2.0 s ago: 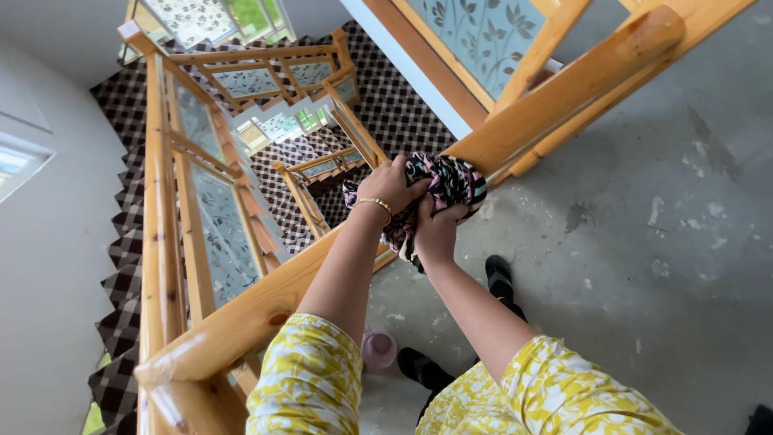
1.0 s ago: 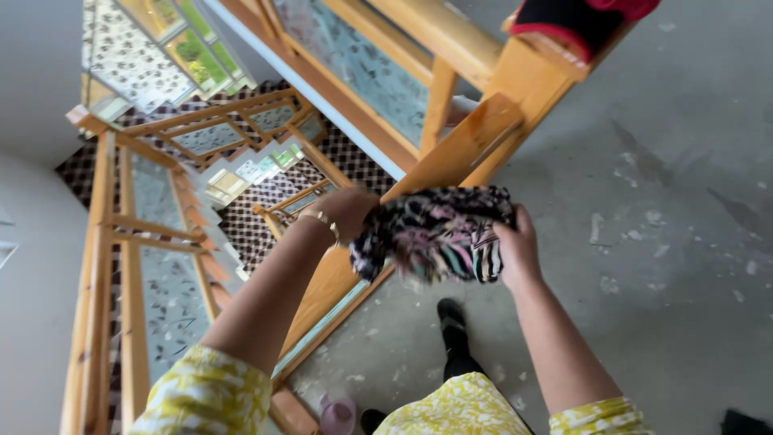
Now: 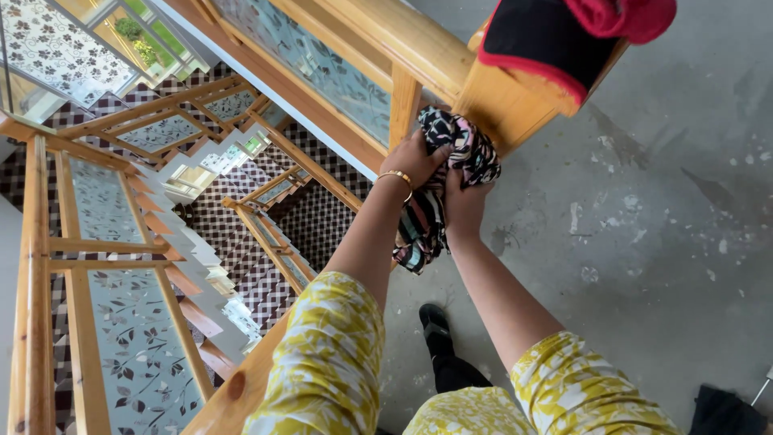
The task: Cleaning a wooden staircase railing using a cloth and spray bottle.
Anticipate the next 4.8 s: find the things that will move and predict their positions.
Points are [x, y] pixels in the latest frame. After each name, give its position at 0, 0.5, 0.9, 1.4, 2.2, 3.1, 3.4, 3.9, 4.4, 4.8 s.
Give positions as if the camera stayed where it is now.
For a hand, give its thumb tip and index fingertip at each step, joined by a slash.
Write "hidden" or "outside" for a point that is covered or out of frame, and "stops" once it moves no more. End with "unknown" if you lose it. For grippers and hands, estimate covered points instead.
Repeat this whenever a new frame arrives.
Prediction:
black patterned cloth: [444, 169] [347, 290] [235, 423] outside [247, 387] outside outside outside outside outside
left hand: [453, 147]/[424, 139] [337, 283]/[321, 261] [213, 432]/[191, 411] outside [278, 402]/[278, 391] outside outside outside outside outside
right hand: [455, 169]/[482, 169] [350, 299]/[378, 288] [241, 427]/[264, 408] outside [285, 402]/[214, 346] outside outside outside outside outside

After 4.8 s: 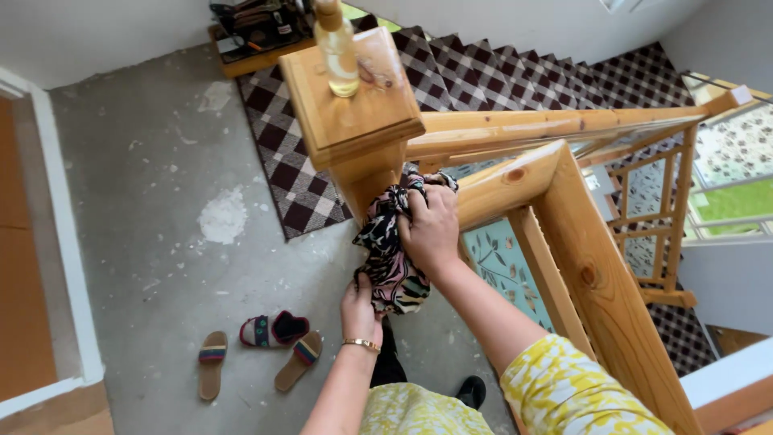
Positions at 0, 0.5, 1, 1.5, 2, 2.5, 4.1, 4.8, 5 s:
black patterned cloth: [394, 242] [378, 199] [378, 194] [388, 219] [473, 335] [404, 201] hidden hidden hidden
left hand: [363, 270]/[373, 266] [386, 189]/[352, 179] [375, 189]/[338, 186] [383, 249]/[348, 241] [447, 325]/[441, 306] [374, 232]/[359, 205] outside outside outside
right hand: [404, 211]/[411, 192] [389, 205]/[396, 168] [390, 201]/[407, 180] [418, 241]/[413, 219] [500, 327]/[503, 294] [449, 216]/[446, 193] outside outside unknown

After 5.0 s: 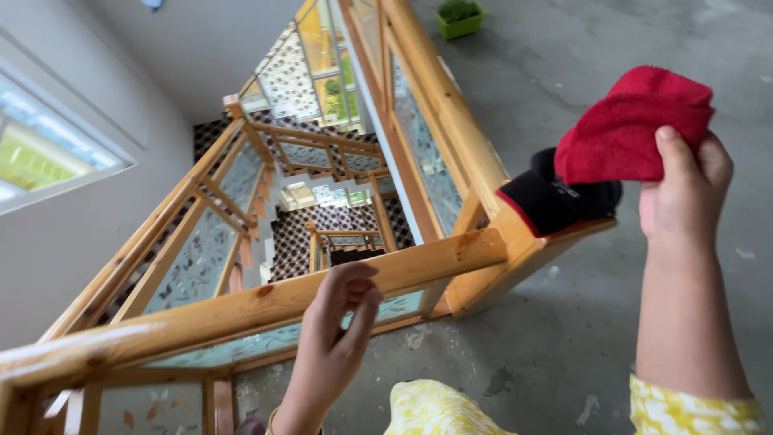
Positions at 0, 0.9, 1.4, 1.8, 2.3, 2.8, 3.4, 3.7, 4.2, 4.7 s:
red cloth: [634, 127] outside outside outside outside outside outside outside outside outside
left hand: [375, 295]/[375, 271] outside outside outside outside outside outside outside outside outside
right hand: [661, 130]/[661, 114] outside outside outside outside outside outside outside outside outside

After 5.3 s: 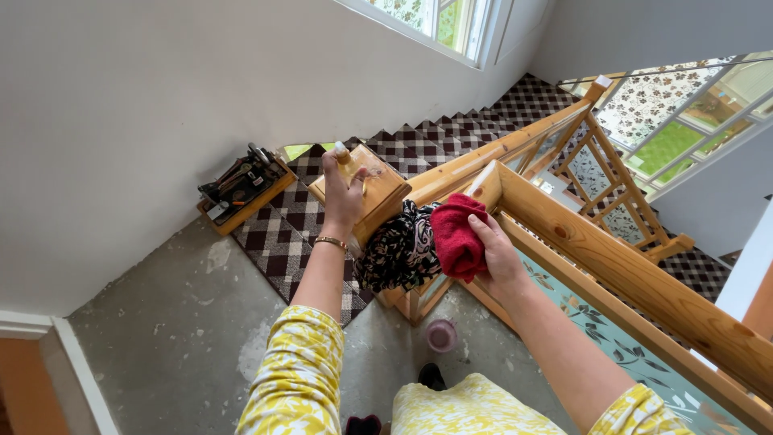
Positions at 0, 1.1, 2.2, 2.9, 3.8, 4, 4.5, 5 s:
red cloth: [459, 237] [546, 303] outside outside [689, 387] [651, 361] [573, 296] [515, 248]
left hand: [364, 169]/[350, 156] [536, 297]/[546, 295] outside [707, 326]/[707, 306] [550, 211]/[548, 195] [522, 206]/[524, 186] [499, 203]/[515, 177] [496, 207]/[520, 180]
right hand: [474, 216]/[462, 208] [573, 306]/[560, 296] outside outside [692, 379]/[710, 381] [653, 353]/[672, 351] [574, 290]/[589, 288] [513, 244]/[527, 240]

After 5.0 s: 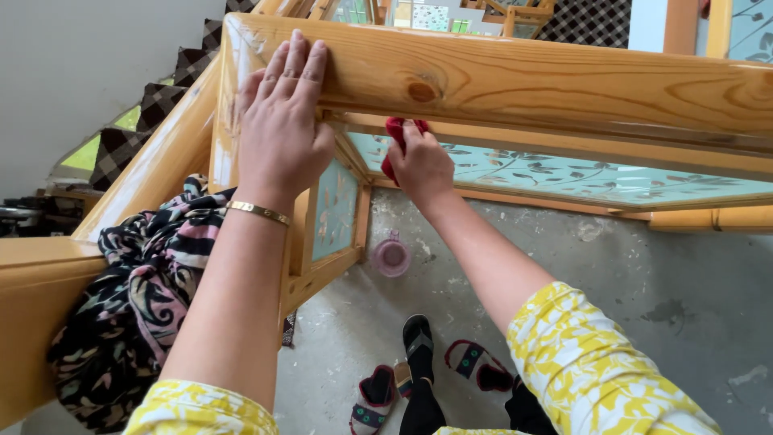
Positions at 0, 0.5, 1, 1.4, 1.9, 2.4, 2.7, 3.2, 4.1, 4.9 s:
red cloth: [400, 143] [344, 129] [497, 205] [729, 267] outside outside outside outside [447, 139] [377, 192]
left hand: [312, 122]/[314, 42] [321, 119]/[315, 40] [323, 127]/[326, 42] [437, 115]/[424, 66] [612, 106]/[607, 71] [554, 112]/[564, 79] [565, 114]/[574, 79] [610, 98]/[596, 69] [429, 255]/[431, 249] outside
right hand: [393, 141]/[409, 120] [331, 134]/[331, 114] [528, 193]/[470, 190] [757, 272]/[717, 225] outside outside outside outside [432, 157]/[447, 127] [378, 208]/[376, 167]

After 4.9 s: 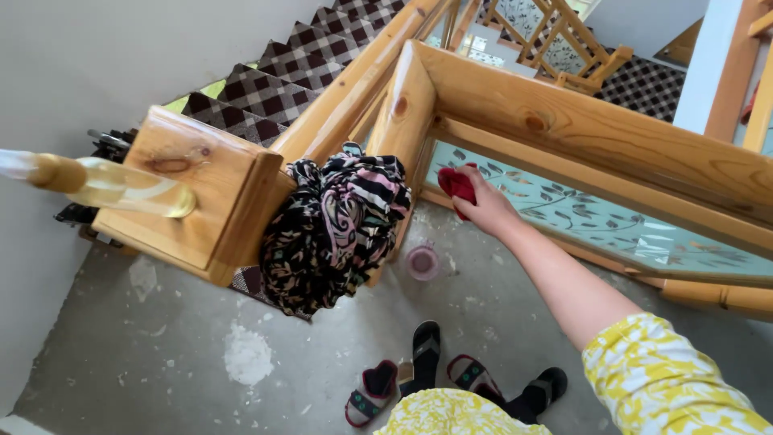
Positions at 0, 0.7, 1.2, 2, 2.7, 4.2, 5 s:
black patterned cloth: [335, 230] [335, 230] [335, 230] [335, 230] [335, 230] [677, 371] [743, 358]
red cloth: [457, 188] [428, 152] [407, 143] [422, 232] [413, 74] [518, 98] hidden
left hand: [562, 365]/[547, 351] [394, 208]/[370, 162] [392, 201]/[371, 157] [396, 198]/[374, 155] [404, 207]/[375, 158] [675, 343]/[666, 345] [748, 348]/[747, 358]
right hand: [455, 200]/[460, 169] [427, 176]/[426, 141] [400, 176]/[398, 144] [434, 247]/[409, 214] [419, 116]/[416, 35] outside outside

